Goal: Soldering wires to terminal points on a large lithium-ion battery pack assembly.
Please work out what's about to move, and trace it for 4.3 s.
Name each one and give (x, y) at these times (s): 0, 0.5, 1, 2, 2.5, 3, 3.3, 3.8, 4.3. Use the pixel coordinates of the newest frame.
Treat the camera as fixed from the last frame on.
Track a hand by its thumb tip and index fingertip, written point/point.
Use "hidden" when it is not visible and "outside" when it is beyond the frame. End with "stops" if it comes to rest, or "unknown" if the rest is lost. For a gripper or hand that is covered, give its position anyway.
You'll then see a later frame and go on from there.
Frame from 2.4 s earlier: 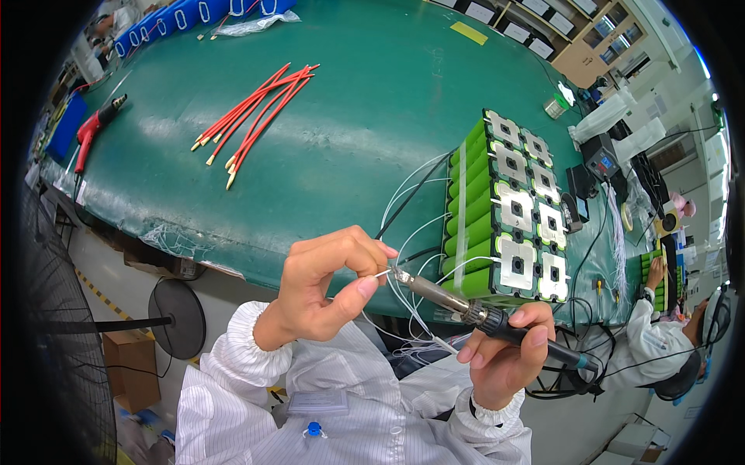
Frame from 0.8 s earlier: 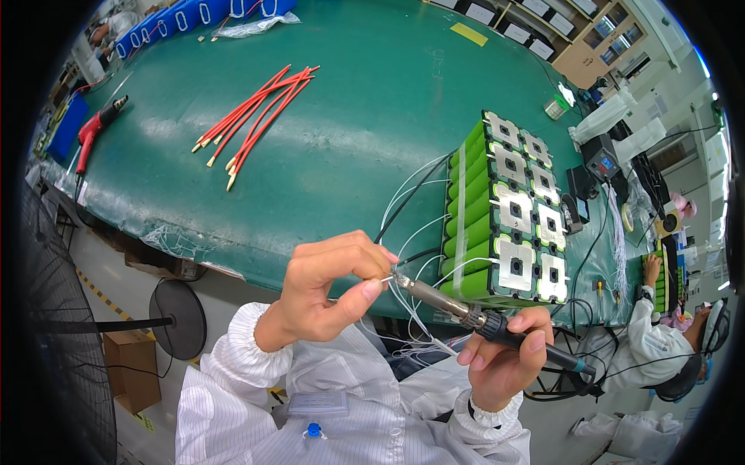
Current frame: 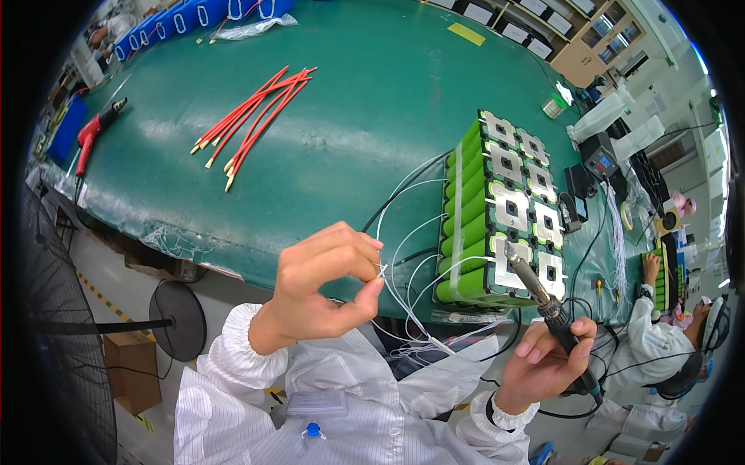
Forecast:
soldering iron: (558, 325) (561, 329) (617, 307) (564, 225) stops
white wire harness with connector: (417, 323) (401, 309) (432, 308) (430, 267) stops
black-sleeved solder wire: (410, 183) (424, 98) stops
left hand: (372, 281)/(368, 281) (302, 224)/(301, 220) (451, 253)/(445, 256) (468, 196)/(459, 217) stops
right hand: (601, 347)/(573, 325) (600, 354)/(572, 332) (635, 331)/(624, 311) (570, 238)/(567, 224) (565, 233)/(564, 219) (563, 235)/(562, 221) (565, 235)/(564, 221) stops

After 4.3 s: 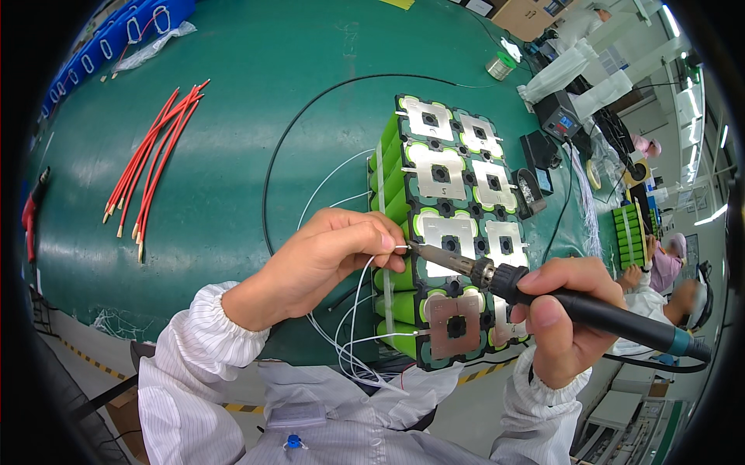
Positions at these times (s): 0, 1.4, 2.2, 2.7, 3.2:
soldering iron: (518, 285) (586, 287) (592, 287) (611, 283) (609, 273)
right hand: (533, 301)/(531, 276) (624, 311)/(602, 278) (629, 314)/(607, 278) (648, 306)/(626, 271) (621, 288)/(617, 271)

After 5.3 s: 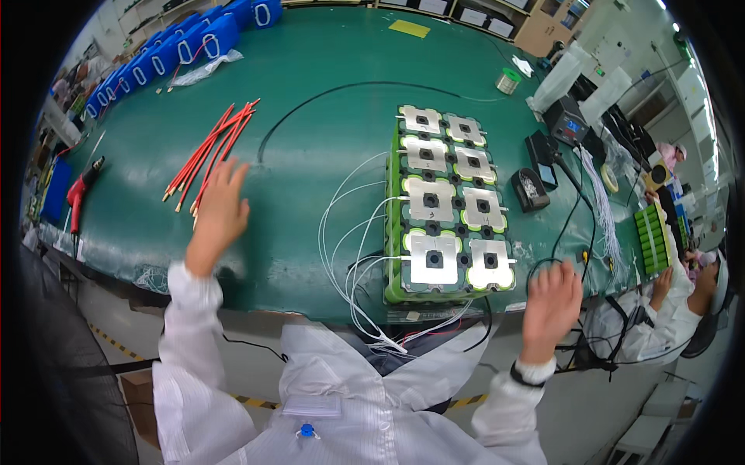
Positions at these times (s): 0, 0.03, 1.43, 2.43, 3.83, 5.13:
white wire harness with connector: (355, 305) (355, 305) (388, 332) (391, 337) (381, 336) (357, 278)
left hand: (238, 190)/(242, 174) (252, 205)/(258, 184) (379, 386)/(382, 374) (329, 308)/(345, 295) (344, 338)/(366, 329) (397, 147)/(394, 153)
right hand: (575, 264)/(564, 256) (569, 287)/(556, 279) (411, 363)/(408, 351) (427, 362)/(421, 359) (408, 363)/(402, 356) (585, 167)/(581, 169)

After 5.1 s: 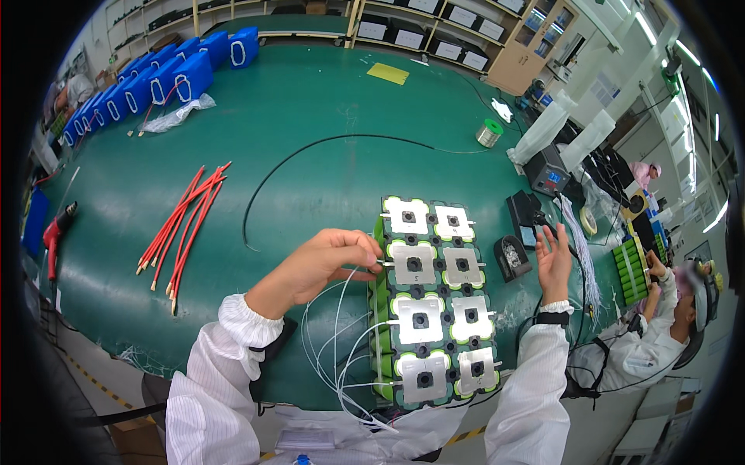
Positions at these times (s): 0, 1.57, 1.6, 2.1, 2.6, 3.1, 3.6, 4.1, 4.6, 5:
soldering iron: (551, 230) (406, 267) (406, 266) (409, 264) (433, 253) (496, 253) (571, 310) (556, 389) (491, 451) (509, 456)
white wire harness with connector: (340, 378) (341, 376) (341, 375) (340, 373) (342, 373) (341, 374) (340, 380) (356, 396) (373, 418) (408, 441)
left hand: (372, 252)/(369, 259) (376, 266)/(378, 270) (375, 265)/(377, 269) (375, 262)/(376, 267) (377, 263)/(378, 267) (376, 262)/(377, 267) (377, 263)/(375, 270) (327, 348)/(321, 325) (386, 441)/(385, 433) outside
right hand: (564, 228)/(559, 227) (460, 288)/(467, 274) (460, 287)/(467, 273) (462, 280)/(471, 267) (497, 270)/(504, 255) (560, 265)/(551, 243) (595, 346)/(588, 322) (529, 407)/(558, 384) (411, 449)/(474, 452) (436, 441)/(495, 447)

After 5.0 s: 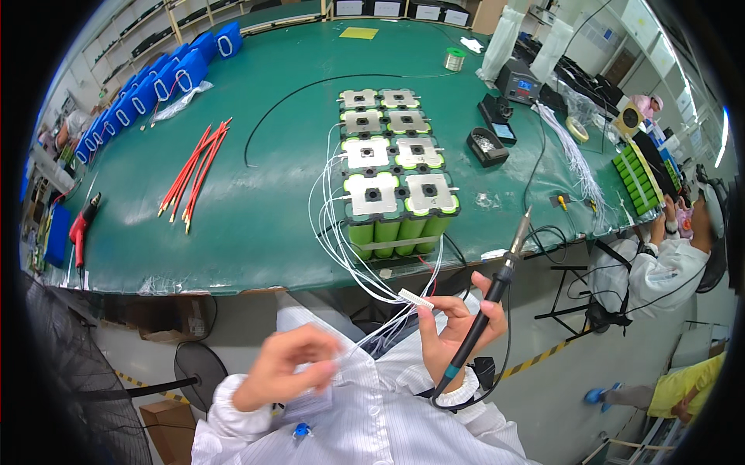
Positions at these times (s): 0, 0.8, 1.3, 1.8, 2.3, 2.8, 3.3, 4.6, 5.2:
soldering iron: (494, 296) (513, 241) outside (309, 30) (317, 43) (319, 47) (320, 48) (349, 23) (355, 23)
white wire harness with connector: (378, 291) (327, 259) (316, 237) (309, 207) (309, 196) (310, 195) (310, 196) (313, 202) (312, 203)
left hand: (332, 365)/(337, 355) (235, 134)/(250, 127) (327, 101)/(336, 110) (328, 104)/(329, 112) (336, 107)/(327, 114) stops
right hand: (420, 309)/(482, 302) (456, 288)/(515, 266) (506, 34)/(502, 43) (391, 58)/(393, 58) (382, 69)/(382, 67) (376, 70)/(378, 70) (376, 71)/(379, 71) (444, 33)/(442, 42) (450, 34)/(448, 42)

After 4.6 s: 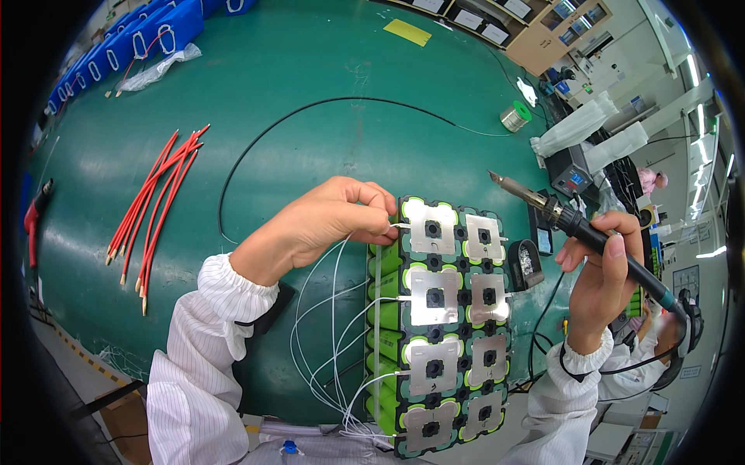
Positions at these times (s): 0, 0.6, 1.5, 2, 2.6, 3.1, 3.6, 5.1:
soldering iron: (582, 230) (586, 228) (589, 259) (573, 256) stops
green battery pack: (439, 323) (439, 323) (439, 323) (439, 323) (428, 312) (420, 260) (429, 337) (429, 337)
white wire harness with connector: (338, 384) (336, 382) (344, 430) (344, 430) (344, 430) (344, 430) (343, 425) (353, 418)
left hand: (389, 225)/(370, 233) (390, 225)/(368, 233) (365, 446)/(328, 394) (365, 419)/(325, 389) (383, 400)/(347, 377) (316, 361)/(256, 320) (336, 434)/(342, 426) (345, 430)/(355, 421)
right hand: (620, 237)/(598, 219) (622, 237)/(601, 217) (581, 241)/(578, 237) (559, 235)/(549, 225) (519, 246)/(487, 218) (540, 273)/(512, 238) (361, 449)/(356, 435) (364, 456)/(351, 455)

